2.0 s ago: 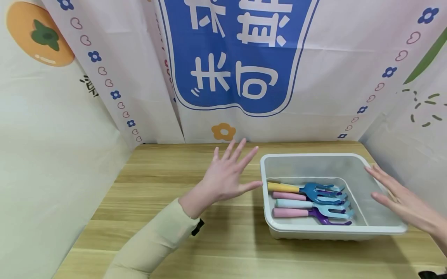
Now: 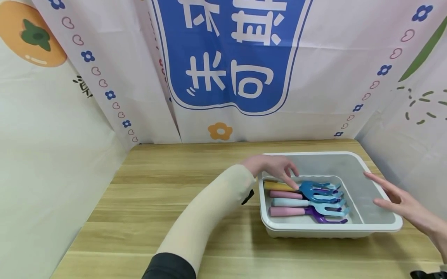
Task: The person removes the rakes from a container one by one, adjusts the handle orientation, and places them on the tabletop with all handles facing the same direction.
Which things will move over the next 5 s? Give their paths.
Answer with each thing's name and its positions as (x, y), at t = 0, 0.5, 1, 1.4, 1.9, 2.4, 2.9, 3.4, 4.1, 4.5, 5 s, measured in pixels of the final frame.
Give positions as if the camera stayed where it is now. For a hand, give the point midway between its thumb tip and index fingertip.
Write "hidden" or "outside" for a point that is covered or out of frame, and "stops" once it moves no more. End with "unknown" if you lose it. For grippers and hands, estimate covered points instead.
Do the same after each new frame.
blue rake with yellow handle: (299, 188) (299, 188) (298, 191) (298, 193) (298, 193) (299, 194) (298, 193) (302, 191) (318, 176) (310, 164) (270, 155)
left hand: (292, 183) (289, 188) (287, 193) (283, 195) (282, 195) (281, 195) (282, 195) (285, 192) (298, 178) (290, 169) (256, 162)

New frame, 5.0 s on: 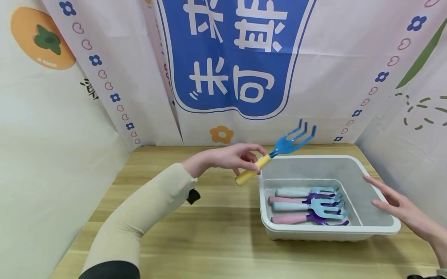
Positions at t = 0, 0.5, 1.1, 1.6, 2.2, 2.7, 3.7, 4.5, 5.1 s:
blue rake with yellow handle: (271, 156) (235, 167) (209, 175) (186, 173) (176, 176) stops
left hand: (257, 164) (225, 175) (201, 184) (182, 181) (172, 182) (172, 182) (170, 177) (219, 179) (253, 172)

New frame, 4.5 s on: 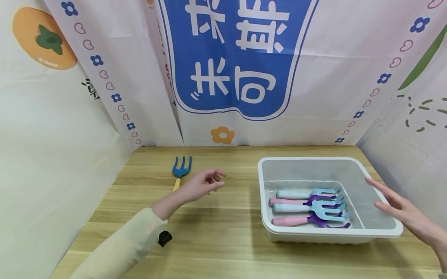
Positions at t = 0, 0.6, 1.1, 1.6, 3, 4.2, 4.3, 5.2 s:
left hand: (220, 180) (254, 173) (278, 175) (294, 188) (287, 208) (288, 204) stops

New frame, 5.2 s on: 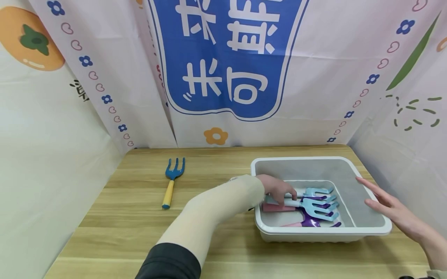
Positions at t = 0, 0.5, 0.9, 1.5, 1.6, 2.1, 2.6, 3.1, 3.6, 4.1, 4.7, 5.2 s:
light blue rake: (302, 205) (302, 199) (306, 193) (302, 168) (297, 164) (268, 159) (237, 158) (217, 165) (202, 169) (191, 177) (191, 180) (191, 181)
left hand: (283, 204) (282, 200) (287, 192) (284, 175) (280, 172) (255, 170) (229, 169) (210, 176) (196, 180) (186, 187) stops

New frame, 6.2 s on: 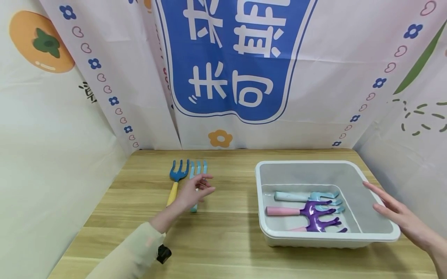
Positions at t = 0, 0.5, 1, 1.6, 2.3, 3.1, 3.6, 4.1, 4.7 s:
left hand: (209, 183) (238, 181) (263, 174) (283, 179) (291, 201) (282, 208) stops

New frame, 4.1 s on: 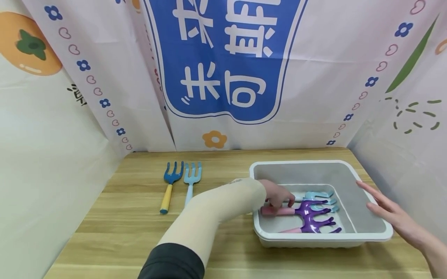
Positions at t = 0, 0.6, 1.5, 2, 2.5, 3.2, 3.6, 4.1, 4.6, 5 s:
purple rake with pink handle: (298, 212) (296, 209) (298, 199) (300, 188) (299, 177) (292, 167) (286, 166) (260, 162) (230, 163) (221, 169)
left hand: (274, 210) (276, 208) (278, 199) (280, 189) (280, 180) (274, 174) (268, 176) (245, 175) (221, 176) (214, 181)

